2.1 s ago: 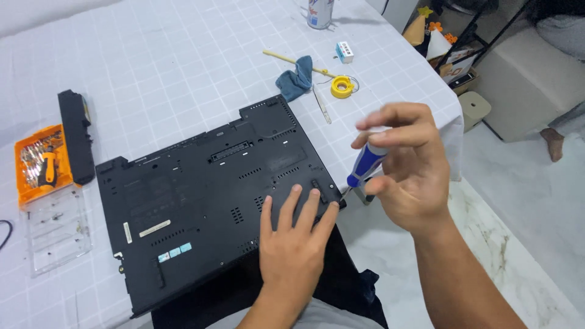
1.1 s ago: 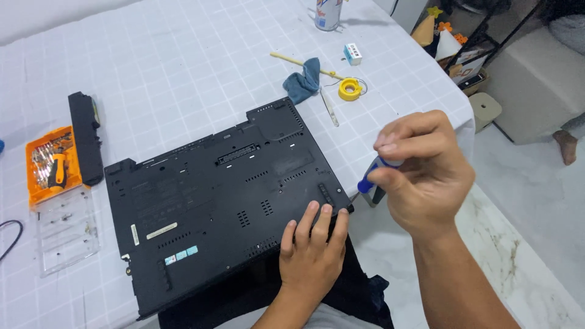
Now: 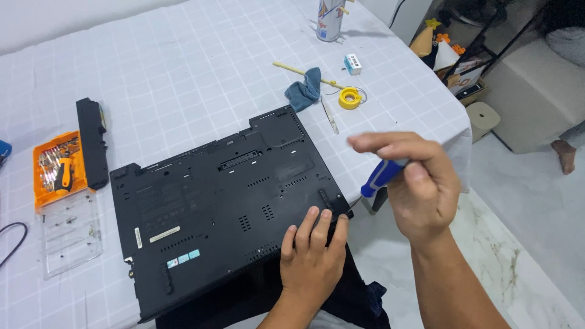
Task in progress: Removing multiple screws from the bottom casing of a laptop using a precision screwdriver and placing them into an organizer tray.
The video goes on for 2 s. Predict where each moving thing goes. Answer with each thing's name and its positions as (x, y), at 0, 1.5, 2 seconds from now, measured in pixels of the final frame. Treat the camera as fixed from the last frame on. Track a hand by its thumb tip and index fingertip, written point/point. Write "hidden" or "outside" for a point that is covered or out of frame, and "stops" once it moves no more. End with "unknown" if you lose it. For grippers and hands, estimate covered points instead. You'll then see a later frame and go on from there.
left hand: (335, 229)/(344, 218) (339, 217)/(341, 214) (347, 214)/(341, 211)
right hand: (406, 170)/(382, 154) (418, 161)/(405, 142) (395, 165)/(404, 137)

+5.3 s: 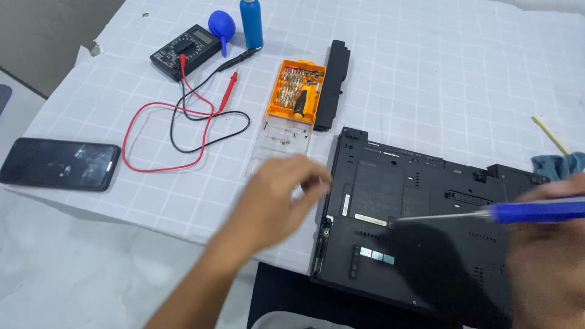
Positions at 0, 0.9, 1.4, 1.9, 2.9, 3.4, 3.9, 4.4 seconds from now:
black laptop: (434, 233) (434, 232) (441, 228) (461, 246) (490, 265) (454, 240) (453, 219) (457, 189)
blue and grey screwdriver: (516, 213) (564, 260) (564, 269) (577, 281) outside (453, 114) (426, 110) (460, 94)
left hand: (325, 188)/(329, 182) (367, 173)/(337, 137) (374, 159)/(359, 126) (404, 216)/(392, 147) (369, 258)/(363, 204) unknown
right hand: (554, 230)/(534, 191) (581, 222)/(573, 217) outside/(584, 222) outside outside (423, 93)/(430, 83) (397, 96)/(404, 89) (466, 46)/(458, 51)

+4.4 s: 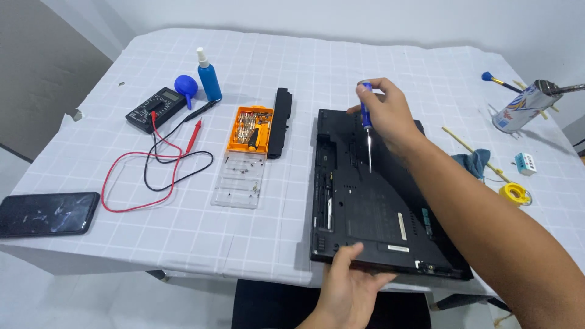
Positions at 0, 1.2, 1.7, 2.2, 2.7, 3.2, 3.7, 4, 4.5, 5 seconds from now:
black laptop: (382, 192) (374, 176) stops
blue and grey screwdriver: (367, 119) (371, 112) (353, 123) (345, 128) (341, 135) (345, 134) (342, 135) (342, 135) (339, 134) (339, 130)
left hand: (361, 243)/(371, 223) (327, 179)/(332, 184) (320, 160)/(328, 158) (321, 171)/(329, 164) stops
right hand: (359, 86)/(359, 89) (384, 85)/(392, 76) (358, 121)/(372, 97) (351, 132)/(362, 109) (344, 133)/(346, 113) (350, 125)/(361, 113) (345, 126)/(356, 112) (343, 126)/(353, 113) (343, 132)/(350, 116) (354, 121)/(347, 110)

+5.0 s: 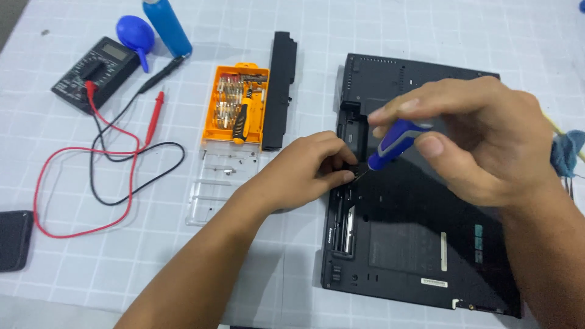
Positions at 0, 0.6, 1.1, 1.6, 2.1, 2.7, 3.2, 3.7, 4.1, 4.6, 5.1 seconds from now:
blue and grey screwdriver: (390, 146) (388, 153) (391, 148) (388, 144) (388, 146) (398, 132) (390, 138) (400, 136) (408, 133) (402, 138) (401, 138)
left hand: (349, 178)/(351, 170) (348, 177)/(352, 169) (338, 185)/(356, 167) (342, 181)/(358, 166) (346, 179)/(357, 167) (350, 175)/(354, 167) (351, 178)/(354, 166) (339, 181)/(353, 174) (340, 188)/(351, 180) stops
right hand: (423, 132)/(409, 109) (409, 149)/(417, 122) (430, 138)/(405, 118) (402, 137)/(409, 105) (401, 145)/(393, 117) (423, 118)/(411, 86) (383, 150)/(399, 98) (409, 130)/(431, 79) (418, 123)/(435, 86) (411, 129)/(428, 93) (412, 129)/(427, 92)

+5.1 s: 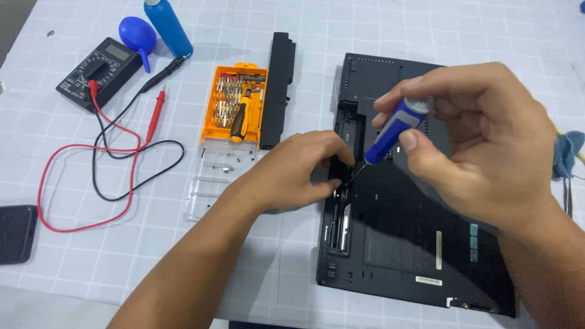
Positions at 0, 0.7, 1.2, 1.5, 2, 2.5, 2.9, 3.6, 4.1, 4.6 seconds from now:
blue and grey screwdriver: (390, 134) (390, 135) (392, 136) (389, 136) (392, 135) (409, 127) (443, 74) (404, 98) (410, 97) (409, 98)
left hand: (335, 184)/(348, 168) (338, 187)/(346, 177) (340, 187)/(348, 175) (340, 186)/(347, 175) (340, 187)/(347, 175) (348, 182)/(347, 177) (313, 136)/(313, 141) (239, 127)/(244, 129) (240, 168)/(233, 161) (237, 163)/(239, 156)
right hand: (401, 126)/(415, 90) (401, 128)/(412, 91) (401, 129)/(410, 95) (401, 130)/(416, 95) (402, 131)/(421, 93) (427, 118)/(460, 80) (488, 48)/(498, 7) (419, 73)/(420, 55) (427, 74)/(427, 53) (427, 74)/(424, 54)

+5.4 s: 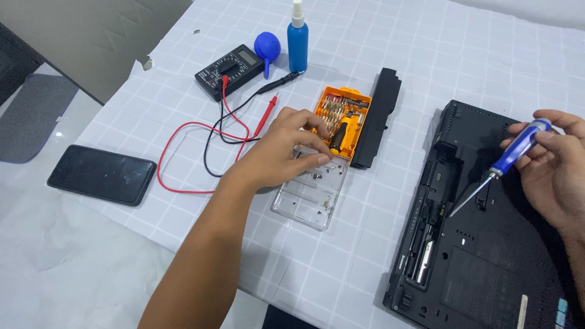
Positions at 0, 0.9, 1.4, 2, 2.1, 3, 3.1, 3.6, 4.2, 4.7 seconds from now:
blue and grey screwdriver: (510, 155) (518, 153) (533, 165) (539, 171) (542, 172) (543, 199) (541, 211) (542, 215) (543, 216) (554, 215)
small black plastic cover piece: (433, 195) (433, 195) (433, 195) hidden hidden (436, 205) (434, 206) (419, 192) (412, 198) hidden
left hand: (328, 161)/(331, 159) (314, 125)/(311, 127) (342, 129)/(341, 132) (448, 219)/(459, 213) (443, 223)/(461, 207) (437, 224)/(461, 198) (433, 225)/(458, 198) (413, 205)/(434, 175) (448, 232)/(464, 211) (447, 264)/(468, 225)
right hand: (537, 138)/(537, 116) (541, 135)/(550, 113) (574, 140)/outside (574, 149)/outside (571, 153)/outside (557, 202)/outside (554, 214)/(581, 191) (555, 217)/outside (559, 213)/outside (563, 202)/outside

